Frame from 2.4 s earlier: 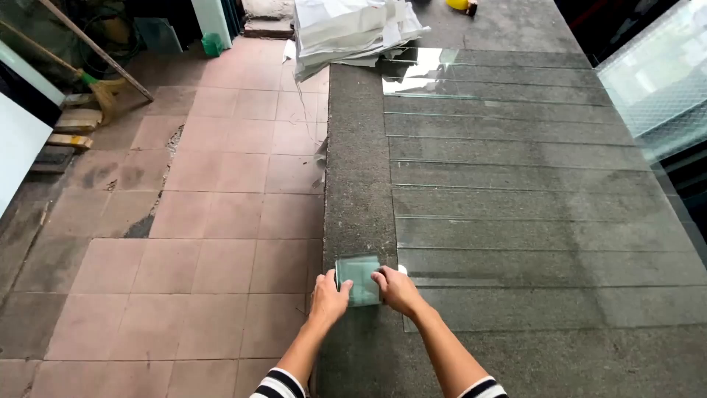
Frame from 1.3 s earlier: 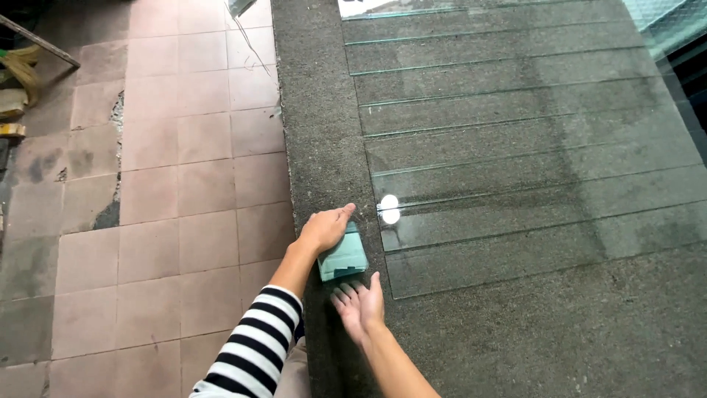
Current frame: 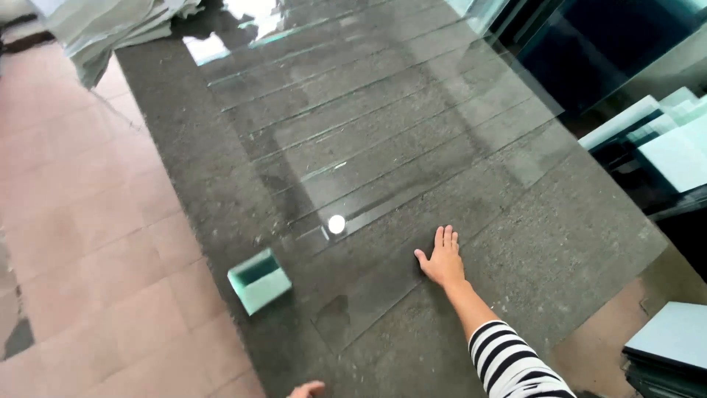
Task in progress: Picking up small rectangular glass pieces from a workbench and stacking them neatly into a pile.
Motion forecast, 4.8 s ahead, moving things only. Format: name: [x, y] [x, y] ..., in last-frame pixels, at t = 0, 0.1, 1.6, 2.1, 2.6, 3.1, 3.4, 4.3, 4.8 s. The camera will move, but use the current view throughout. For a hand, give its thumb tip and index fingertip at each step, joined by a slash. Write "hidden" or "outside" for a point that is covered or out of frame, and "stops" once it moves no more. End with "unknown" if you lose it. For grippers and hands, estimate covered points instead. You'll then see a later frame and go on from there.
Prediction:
long clear glass strip: [447, 229] [446, 234] [416, 305] [409, 318] [402, 318] [406, 319] [405, 319] [401, 329] [388, 345]
right hand: [417, 252]/[441, 231] [412, 266]/[438, 243] [358, 357]/[377, 323] [331, 387]/[354, 348] outside/[339, 360] [377, 346]/[394, 311] [370, 353]/[388, 316] [379, 348]/[395, 316] [351, 379]/[360, 345]

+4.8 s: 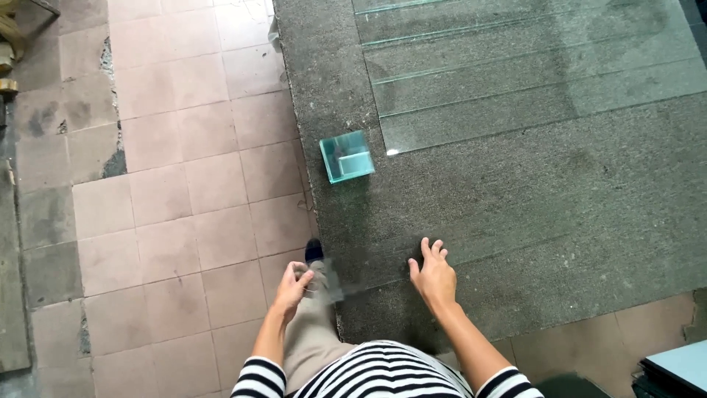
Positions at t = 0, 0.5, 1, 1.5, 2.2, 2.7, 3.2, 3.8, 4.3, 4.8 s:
long clear glass strip: [453, 245] [456, 243] [436, 249] [445, 251] [423, 260] [420, 260] [408, 264] [398, 265] [379, 271] [378, 271]
small bunch of glass squares: [319, 282] [312, 279] [314, 282] [308, 285] [321, 278] [309, 284] [325, 279] [305, 284] [320, 280] [321, 285]
right hand: [411, 260]/[426, 238] [438, 251]/[462, 231] [410, 264]/[431, 241] [450, 253]/[472, 232] [416, 269]/[436, 245] [452, 254]/[469, 236] [435, 265]/[458, 240] [424, 274]/[436, 248] [398, 280]/[406, 252] [408, 278]/[418, 255]

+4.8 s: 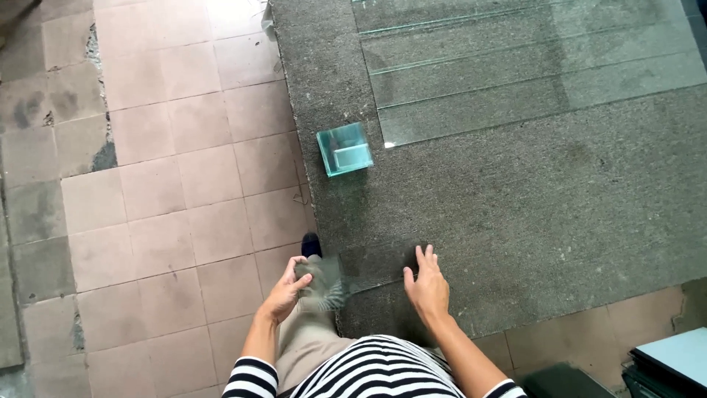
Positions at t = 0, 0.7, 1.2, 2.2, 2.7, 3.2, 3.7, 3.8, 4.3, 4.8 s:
long clear glass strip: [376, 266] [357, 272] [353, 269] hidden hidden hidden hidden hidden hidden hidden
small bunch of glass squares: [318, 281] [324, 276] [313, 273] hidden hidden [382, 263] [392, 247] [397, 252] [407, 261] [406, 264]
right hand: [406, 273]/[415, 250] [377, 286]/[381, 261] [372, 290]/[371, 267] unknown

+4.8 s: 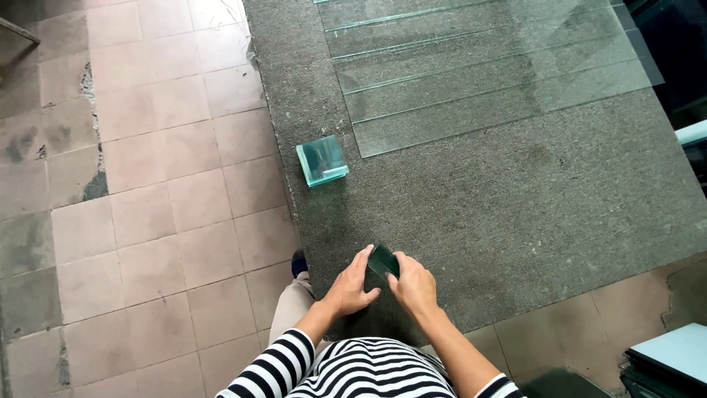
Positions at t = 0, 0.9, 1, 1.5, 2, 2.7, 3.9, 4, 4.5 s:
long clear glass strip: [506, 105] [506, 105] [506, 105] [506, 105] [506, 105] [506, 105] [477, 193] [476, 194] [472, 199]
small bunch of glass squares: [382, 262] [390, 277] [392, 277] [354, 212] [337, 148] [319, 150] stops
left hand: [378, 292]/[372, 244] [401, 301]/[383, 257] [403, 303]/[385, 257] [352, 238]/[344, 186] [334, 180]/[327, 128] [368, 191]/[368, 157] [317, 265]/[305, 265] [321, 263]/[304, 261] [282, 244]/[289, 249]
right hand: [389, 277]/[394, 257] [391, 291]/[400, 274] [392, 291]/[400, 274] [382, 269]/[386, 251] [399, 296]/[398, 286] [453, 150]/[465, 139] [414, 223]/[449, 202] [405, 229]/[440, 208] [428, 216]/[446, 201]

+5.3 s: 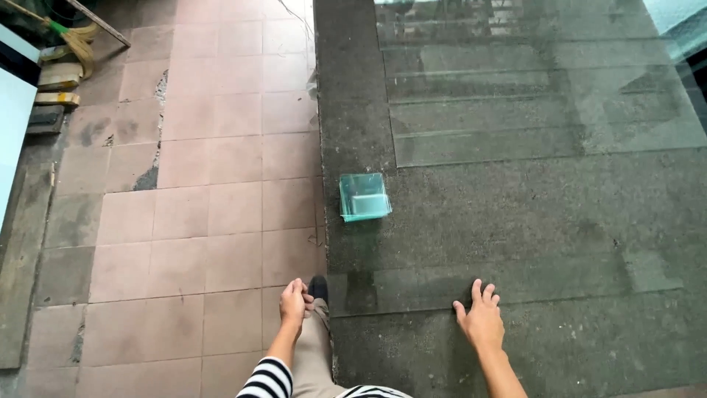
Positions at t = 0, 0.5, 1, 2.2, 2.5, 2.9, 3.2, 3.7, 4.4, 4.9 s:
long clear glass strip: [506, 282] [502, 291] [496, 290] [468, 304] [481, 300] [465, 305] [448, 309] [460, 310] [438, 315] [418, 323]
left hand: [297, 282]/[304, 293] [295, 288]/[303, 298] [318, 289]/[313, 297] [327, 316]/[322, 311] [308, 317]/[309, 314] [314, 313]/[314, 310] [315, 316]/[314, 309] [301, 322]/[303, 316] [311, 316]/[311, 307] [304, 315]/[296, 306]
right hand: [457, 306]/[480, 285] [454, 308]/[478, 287] [441, 313]/[470, 291] [414, 322]/[420, 310] [475, 318]/[500, 300] [450, 325]/[479, 304] [434, 333]/[463, 310] [468, 318]/[489, 299] [432, 331]/[456, 307] [400, 342]/[417, 316]

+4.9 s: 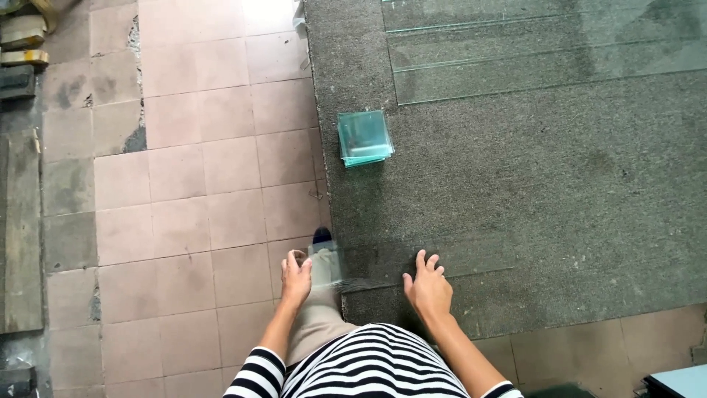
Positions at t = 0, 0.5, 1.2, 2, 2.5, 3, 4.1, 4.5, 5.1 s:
long clear glass strip: [422, 260] [420, 263] [412, 259] [410, 259] [392, 263] [390, 262] [391, 261] [375, 264] [368, 266]
left hand: [309, 259]/[301, 252] [319, 269]/[313, 255] [319, 263]/[312, 251] [304, 267]/[306, 257] [317, 264]/[313, 251] [324, 259]/[318, 244] [327, 258]/[325, 251] [327, 262]/[320, 252] [327, 260]/[320, 249]
right hand: [405, 277]/[422, 252] [438, 263]/[446, 248] [438, 277]/[456, 252] [444, 272]/[457, 253] [431, 274]/[446, 253] [424, 278]/[433, 257] [428, 268]/[441, 250] [395, 269]/[408, 252] [385, 273]/[395, 257]

